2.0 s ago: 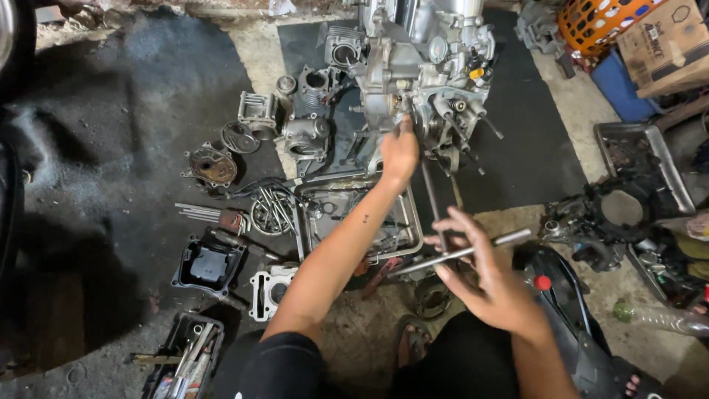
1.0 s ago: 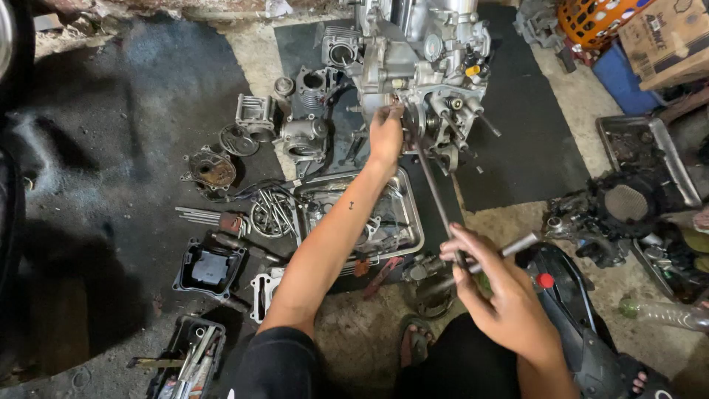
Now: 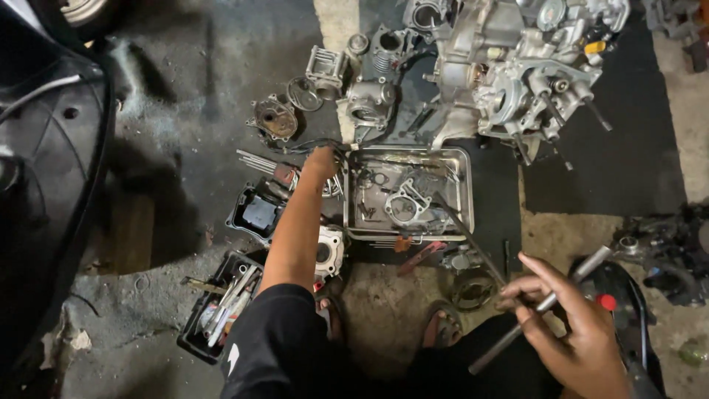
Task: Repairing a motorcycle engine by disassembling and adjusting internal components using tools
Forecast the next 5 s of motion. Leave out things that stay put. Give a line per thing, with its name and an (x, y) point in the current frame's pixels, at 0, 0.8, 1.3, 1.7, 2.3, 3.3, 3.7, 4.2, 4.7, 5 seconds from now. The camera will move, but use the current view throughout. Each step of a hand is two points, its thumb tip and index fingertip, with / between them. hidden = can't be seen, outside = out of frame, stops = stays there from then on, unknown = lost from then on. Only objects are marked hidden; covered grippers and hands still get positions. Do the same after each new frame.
T-handle socket wrench: (487, 260) (514, 248) (564, 240) (567, 266) (526, 203) (511, 205) (518, 214) (501, 197) stops
left hand: (331, 167)/(330, 161) (437, 157)/(411, 182) (471, 161)/(457, 170) (484, 186)/(458, 187) (429, 225)/(416, 221) (441, 209)/(437, 201) (436, 207)/(434, 203) (399, 168)/(391, 167) (320, 128)/(308, 129) (292, 108)/(291, 104)
right hand: (518, 317)/(526, 258) (545, 312)/(538, 269) (619, 281)/(640, 255) (609, 295)/(613, 291) (543, 225)/(554, 216) (498, 256)/(513, 228) (519, 237)/(526, 235) (441, 217)/(440, 212) (369, 192)/(370, 186) (357, 203)/(354, 202)

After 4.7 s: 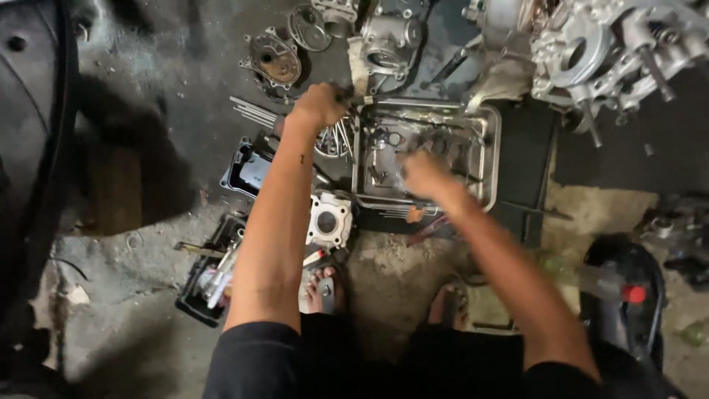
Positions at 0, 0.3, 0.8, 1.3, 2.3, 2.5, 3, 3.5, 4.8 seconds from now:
hex key set in red holder: (264, 116) (264, 116) (257, 101) (254, 93) (260, 88) (292, 124) (449, 194) (456, 164) (419, 235)
left hand: (352, 104)/(338, 103) (321, 80)/(321, 74) (282, 92)/(284, 93) (278, 97)/(278, 99) (333, 59)/(334, 65) (382, 115)/(387, 92) (461, 143)/(445, 107) (466, 150)/(451, 118) (427, 251)/(436, 231)
right hand: (400, 184)/(402, 175) (385, 194)/(382, 192) (309, 141)/(312, 124) (319, 134)/(321, 118) (340, 83)/(347, 85) (405, 71)/(416, 81) (541, 84)/(536, 60) (489, 107)/(501, 95) (630, 99)/(626, 90)

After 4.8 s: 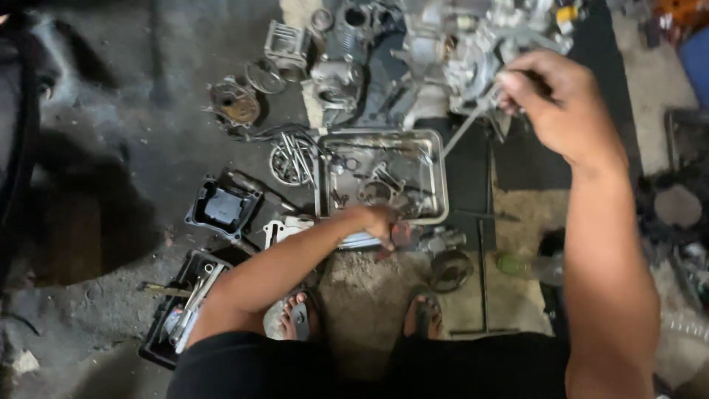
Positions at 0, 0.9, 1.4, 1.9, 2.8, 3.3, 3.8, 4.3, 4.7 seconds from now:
hex key set in red holder: (377, 237) (394, 257) (376, 251) (376, 251) (376, 251) (376, 251) (376, 251) (376, 251) (367, 257)
long silver hex key: (474, 116) (455, 138) (425, 150) (448, 73) (471, 54) outside (456, 49) (429, 178) (421, 191)
left hand: (387, 252)/(392, 233) (404, 263)/(388, 260) (464, 141)/(454, 121) (446, 36)/(448, 15) (461, 24)/(463, 20) (449, 13)/(464, 24) (435, 63)/(436, 65) (389, 215)/(380, 209) (386, 259)/(384, 245)
right hand: (509, 83)/(504, 77) (472, 115)/(465, 117) (455, 105)/(448, 104) (449, 99)/(441, 97) (483, 77)/(482, 57) outside (480, 60)/(473, 45) (451, 189)/(443, 185) (442, 204)/(431, 196)

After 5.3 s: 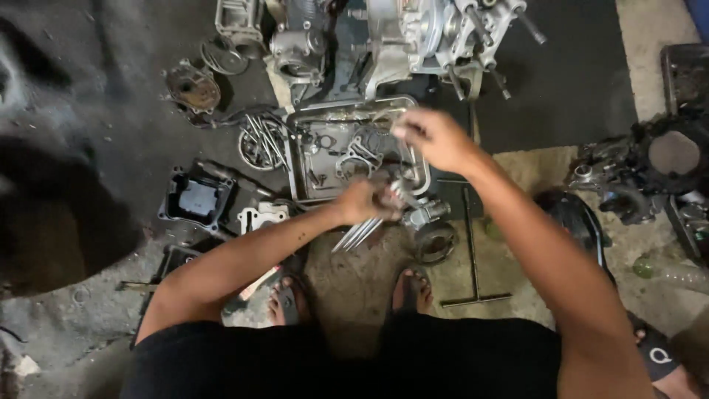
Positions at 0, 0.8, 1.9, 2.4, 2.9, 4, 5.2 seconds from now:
hex key set in red holder: (379, 211) (390, 140) (380, 132) (367, 238) (373, 228) (356, 228) (356, 228)
long silver hex key: (388, 131) (428, 79) hidden hidden hidden hidden hidden
long silver hex key: hidden hidden (420, 78) (388, 127) (387, 152) (415, 19) (434, 17)
left hand: (400, 219)/(386, 203) (419, 150)/(397, 136) (409, 139)/(386, 133) (381, 229)/(380, 227) (362, 201)/(379, 194) outside outside
right hand: (397, 131)/(399, 132) (437, 65)/(433, 59) (443, 61)/(443, 59) (402, 122)/(397, 124) (393, 146)/(392, 149) (424, 69)/(424, 36) (432, 58)/(435, 31)

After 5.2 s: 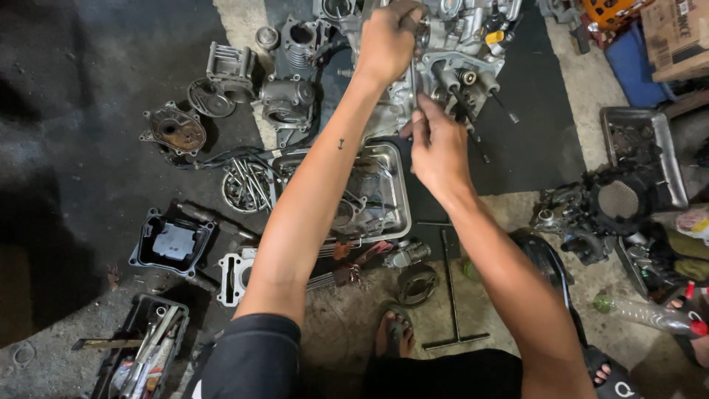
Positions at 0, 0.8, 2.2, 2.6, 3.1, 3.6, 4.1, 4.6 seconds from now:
long silver hex key: (414, 83) (390, 98) outside (410, 10) outside (359, 22) (438, 83) (415, 89)
left hand: (415, 19)/(422, 7) (418, 22)/(427, 13) (412, 19)/(416, 6) (419, 23)/(420, 9) (410, 16)/(414, 21) (350, 54)/(351, 59) (416, 50)/(431, 28) (417, 46)/(421, 38)
right hand: (415, 120)/(417, 96) (383, 116)/(372, 125) outside outside outside outside (453, 114)/(444, 82) (418, 138)/(422, 105)

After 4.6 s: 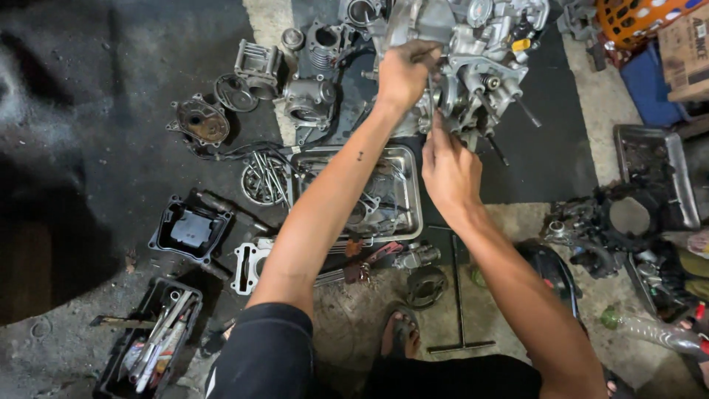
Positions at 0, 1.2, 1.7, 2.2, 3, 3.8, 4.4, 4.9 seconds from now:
long silver hex key: (431, 98) (421, 102) (451, 27) (432, 28) (393, 60) (402, 62) (404, 61) (393, 52)
left hand: (435, 57)/(438, 50) (434, 56)/(439, 51) (422, 39)/(438, 49) (429, 51)/(433, 51) (354, 66)/(356, 81) (364, 71)/(367, 85) (372, 67)/(371, 47) (361, 40)/(350, 53)
right hand: (433, 144)/(438, 113) (415, 145)/(417, 131) outside outside (397, 59)/(394, 53) (406, 63)/(404, 60) (414, 60)/(407, 59) (420, 55)/(411, 48)

